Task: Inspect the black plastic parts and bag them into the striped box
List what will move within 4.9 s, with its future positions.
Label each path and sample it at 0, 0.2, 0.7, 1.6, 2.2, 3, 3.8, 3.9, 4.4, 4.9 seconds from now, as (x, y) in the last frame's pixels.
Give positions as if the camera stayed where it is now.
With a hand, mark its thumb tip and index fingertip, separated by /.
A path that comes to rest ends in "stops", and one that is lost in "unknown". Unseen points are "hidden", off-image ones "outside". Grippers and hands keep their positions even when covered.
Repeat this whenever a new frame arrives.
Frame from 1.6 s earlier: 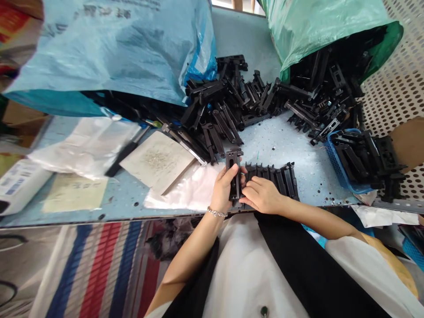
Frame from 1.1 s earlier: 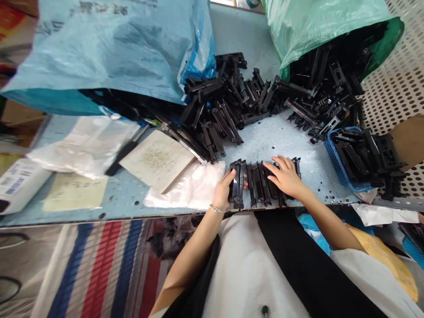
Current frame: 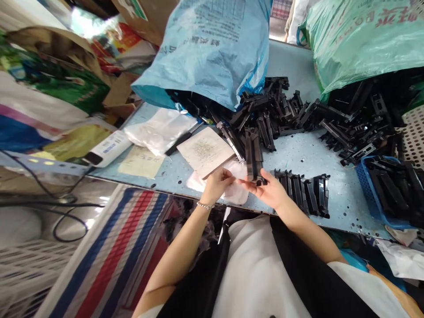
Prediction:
black plastic part: (253, 157) (247, 161) (242, 192) hidden hidden hidden hidden hidden hidden hidden
black plastic part: (282, 183) (282, 183) (282, 183) (278, 189) (245, 167) (240, 184) hidden hidden hidden hidden
small clear plastic bag: hidden hidden hidden hidden (234, 188) (240, 179) hidden hidden hidden hidden
small clear plastic bag: hidden hidden hidden hidden hidden (260, 175) (260, 175) (272, 196) (270, 183) (272, 183)
left hand: (234, 178)/(229, 179) (222, 183)/(226, 184) (227, 198)/(239, 179) (237, 188)/(238, 188) (226, 181)/(231, 182) (246, 215)/(256, 201) (232, 219)/(236, 216) (258, 216)/(262, 202) (270, 193)/(275, 179) (270, 192)/(277, 179)
right hand: (259, 170)/(250, 176) (247, 172)/(245, 174) (248, 192)/(240, 204) (282, 201)/(282, 186) (245, 178)/(245, 175) (243, 204)/(243, 202) (273, 195)/(270, 185) (289, 191)/(285, 184) (418, 232)/(423, 234) (412, 212)/outside

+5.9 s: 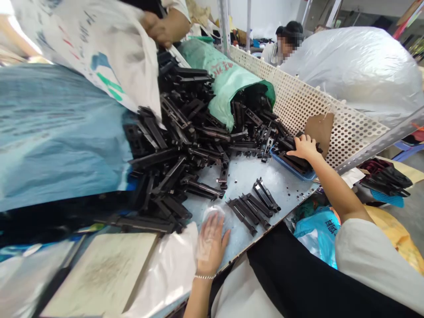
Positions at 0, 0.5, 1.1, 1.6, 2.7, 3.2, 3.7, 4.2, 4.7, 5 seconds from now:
small clear plastic bag: (213, 228) (213, 228) (222, 229) (229, 196) (224, 204) (220, 206) (219, 204) (218, 203) (215, 203) (208, 181)
blue basket of black parts: (295, 156) (295, 156) (295, 158) (295, 158) (256, 86) (225, 48) (211, 48) (209, 52) (168, 29) (168, 29)
left hand: (227, 230)/(225, 215) (227, 230)/(224, 215) (239, 226)/(240, 223) (243, 194)/(245, 192) (238, 209)/(239, 194) (239, 210)/(239, 195) (239, 211)/(239, 195) (239, 212)/(239, 195) (238, 206)/(235, 189) (224, 198)/(213, 183)
right hand: (286, 153)/(294, 142) (309, 137)/(309, 135) (310, 173)/(310, 177) (307, 178)/(309, 174) (284, 110)/(282, 106) (253, 76)/(250, 77) (236, 71)/(235, 73) (234, 74)/(236, 74) (221, 85)/(221, 84) (239, 174)/(235, 171)

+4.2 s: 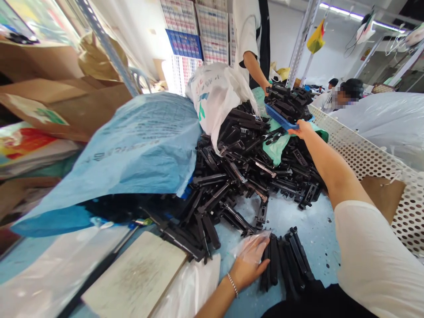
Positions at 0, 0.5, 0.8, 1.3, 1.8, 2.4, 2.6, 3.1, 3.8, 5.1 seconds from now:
black plastic part: (270, 262) (270, 262) (270, 262) (270, 262) (270, 262) (270, 262) (270, 262) (288, 251) (284, 251) hidden
black plastic part: (289, 266) (289, 266) (289, 266) (289, 266) (289, 266) (289, 266) (289, 266) hidden hidden (250, 267)
small clear plastic bag: (252, 247) (250, 246) (248, 215) (252, 234) (253, 227) (266, 241) (264, 239) (253, 243) (283, 248) hidden
blue basket of black parts: (286, 110) (277, 105) (277, 105) hidden hidden hidden hidden hidden hidden hidden
left hand: (264, 262)/(269, 240) (266, 256)/(267, 233) (256, 240)/(248, 217) (246, 248)/(243, 230) (250, 244)/(250, 245) (260, 245)/(258, 250) (246, 250)/(248, 251) (238, 258)/(245, 249) (285, 307)/(293, 285) (189, 309)/(188, 312)
right hand: (295, 122)/(295, 121) (285, 132)/(285, 131) (281, 222)/(276, 216) (253, 241)/(256, 242) (265, 226)/(256, 228) (266, 234)/(277, 240) (277, 232)/(279, 241) (293, 259)/(286, 238) (282, 267)/(283, 251) (247, 295)/(246, 289)

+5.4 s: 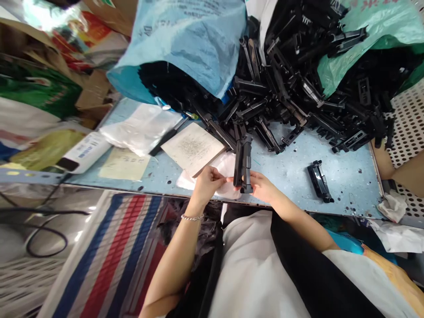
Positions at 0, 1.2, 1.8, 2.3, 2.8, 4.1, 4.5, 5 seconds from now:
black plastic part: (243, 164) (238, 187) (249, 169) (246, 166) (199, 240) hidden hidden hidden
black plastic part: (320, 181) (320, 181) (320, 181) (320, 181) (320, 181) (309, 175) (323, 168) (314, 191)
small clear plastic bag: (225, 181) (225, 172) (247, 164) (246, 164) (200, 240) hidden hidden hidden
small clear plastic bag: hidden hidden hidden (269, 169) (260, 173) (280, 166) (299, 173) (316, 164)
left hand: (228, 178)/(218, 175) (221, 189)/(232, 172) (239, 196)/(254, 181) (255, 192)/(259, 190) (202, 236)/(198, 241) (264, 162)/(273, 153) (281, 173)/(287, 171) (299, 169)/(306, 156)
right hand: (243, 178)/(239, 178) (241, 191)/(236, 193) (249, 182)/(252, 185) (270, 172)/(279, 162) (266, 166)/(277, 172) (308, 188)/(298, 187) (319, 178)/(322, 175) (322, 202)/(311, 200)

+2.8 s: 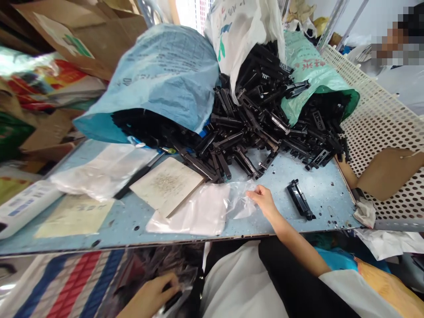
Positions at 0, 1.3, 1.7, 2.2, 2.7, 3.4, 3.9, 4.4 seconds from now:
black plastic part: (300, 200) (287, 194) (298, 187) (289, 213) (297, 187) hidden hidden hidden
small clear plastic bag: (241, 200) (260, 190) (279, 194) (291, 183) (296, 185) hidden hidden hidden
black plastic part: (246, 163) (246, 163) (246, 163) (246, 163) (246, 163) (244, 159) (240, 198) (267, 199)
left hand: (177, 292)/(172, 301) (244, 189)/(251, 179) (263, 196)/(268, 193) (278, 190)/(282, 177) (290, 218)/(306, 203) (182, 272)/(188, 267) (234, 197)/(240, 186) (269, 197)/(266, 186)
right hand: (247, 192)/(259, 196) (290, 207)/(281, 207) (298, 195)/(300, 192) (301, 220)/(292, 220) (298, 202)/(304, 199) (250, 171)/(249, 161) (246, 194)/(241, 201) (274, 174)/(275, 186)

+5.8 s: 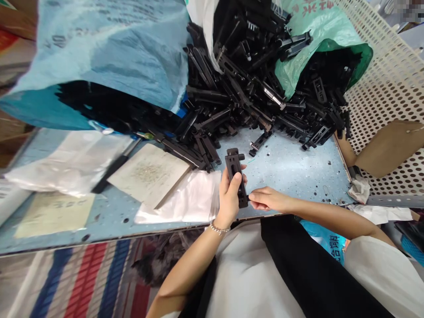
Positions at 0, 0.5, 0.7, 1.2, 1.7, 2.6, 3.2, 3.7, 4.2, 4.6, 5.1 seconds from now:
black plastic part: (237, 178) (248, 192) (248, 192) (248, 192) (248, 192) hidden hidden hidden hidden hidden hidden
black plastic part: (260, 141) (261, 146) (253, 158) (252, 179) (229, 174) hidden hidden hidden hidden hidden hidden
black plastic part: hidden hidden hidden hidden hidden (260, 163) (243, 172) (238, 176) (240, 176) (240, 176) (236, 189)
left hand: (239, 172)/(240, 169) (243, 179)/(240, 170) (235, 163)/(250, 164) (256, 179)/(252, 166) (227, 165)/(228, 161) (264, 160)/(262, 159) (252, 165)/(250, 165) (246, 173)/(238, 167) unknown
right hand: (248, 195)/(254, 210) (263, 149)/(256, 141) (255, 170)/(254, 162) (254, 168)/(259, 170) (241, 198)/(249, 202) (260, 184)/(264, 168) (256, 174)/(257, 183) (244, 194)/(249, 202) (242, 207)/(246, 204) (246, 195)/(253, 215) (273, 179)/(275, 182)

